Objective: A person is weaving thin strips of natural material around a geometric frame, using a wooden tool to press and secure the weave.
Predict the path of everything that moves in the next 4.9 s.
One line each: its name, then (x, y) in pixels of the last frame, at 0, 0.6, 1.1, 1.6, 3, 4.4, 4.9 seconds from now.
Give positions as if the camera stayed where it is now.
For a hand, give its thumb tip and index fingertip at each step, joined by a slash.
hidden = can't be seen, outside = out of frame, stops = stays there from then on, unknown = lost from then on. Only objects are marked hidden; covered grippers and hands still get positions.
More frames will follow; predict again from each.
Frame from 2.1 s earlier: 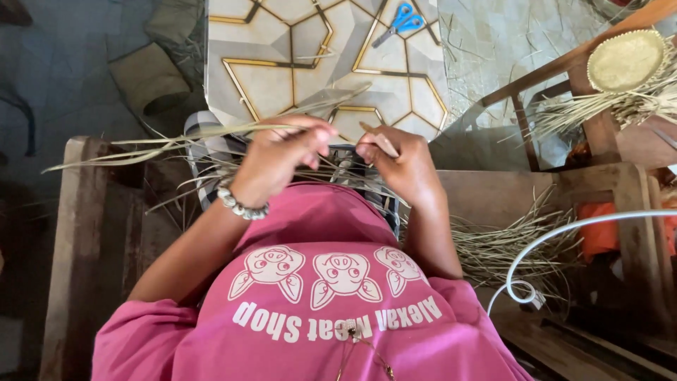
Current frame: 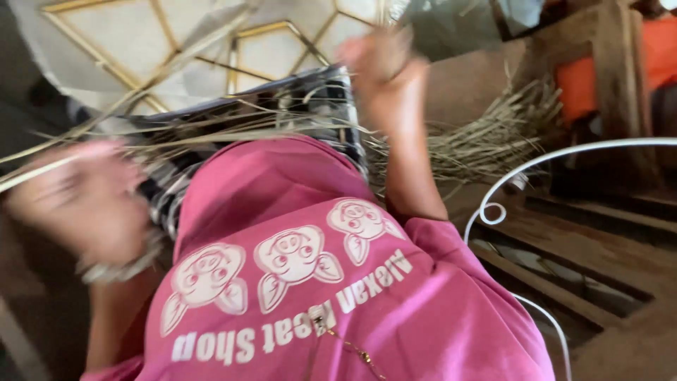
flat wooden tool: (389, 53) (247, 132) (289, 81) (295, 172) (353, 144) (376, 102) (300, 135)
long pale leaf strip: (53, 167) (92, 135) outside outside (89, 162) (233, 154) (229, 167)
left hand: (77, 156)/(106, 151) (193, 100)/(194, 125) (130, 75)/(173, 79) outside outside outside (202, 161)/(209, 143)
right hand: (359, 60)/(348, 55) (249, 126)/(234, 113) (310, 87)/(301, 81) (293, 180)/(281, 171) (337, 160)/(330, 159) (359, 117)/(357, 119) (282, 150)/(277, 151)

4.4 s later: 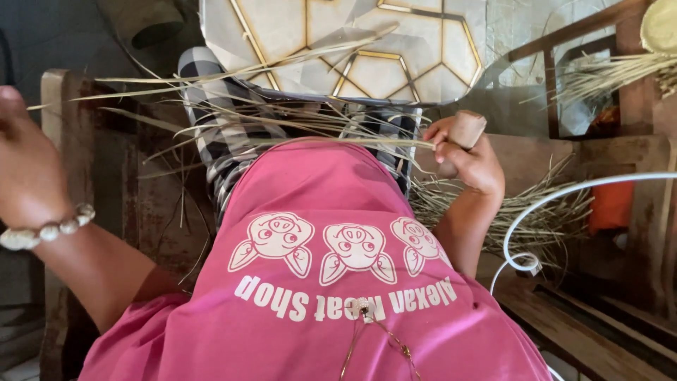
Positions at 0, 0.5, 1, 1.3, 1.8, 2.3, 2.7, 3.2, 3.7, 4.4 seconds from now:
flat wooden tool: (460, 141) (403, 141) (404, 139) (417, 146) (443, 146) (462, 132) (449, 123) (464, 163) (448, 132) (422, 124)
long pale leaf strip: (317, 141) (341, 144) (366, 126) (355, 152) (312, 127) (347, 115) hidden hidden hidden hidden
small bunch of thin leaf strips: (286, 119) (286, 119) (286, 119) (286, 119) (286, 119) (286, 119) (350, 115) (332, 127) (334, 126) (346, 119)
left hand: (8, 93)/(16, 118) (330, 130)/(344, 118) (378, 143)/(381, 124) (357, 149)/(356, 146) (267, 129)/(264, 128) (260, 105)/(258, 110) (269, 125)/(273, 110) (274, 135)/(290, 133) (274, 136)/(286, 132) (279, 136)/(300, 122)
right hand: (440, 148)/(437, 149) (382, 148)/(378, 147) (382, 145)/(385, 145) (397, 158)/(396, 148) (422, 154)/(427, 147) (441, 125)/(448, 121) (425, 133)/(429, 124) (439, 160)/(439, 151) (435, 136)/(434, 124) (417, 140)/(414, 133)

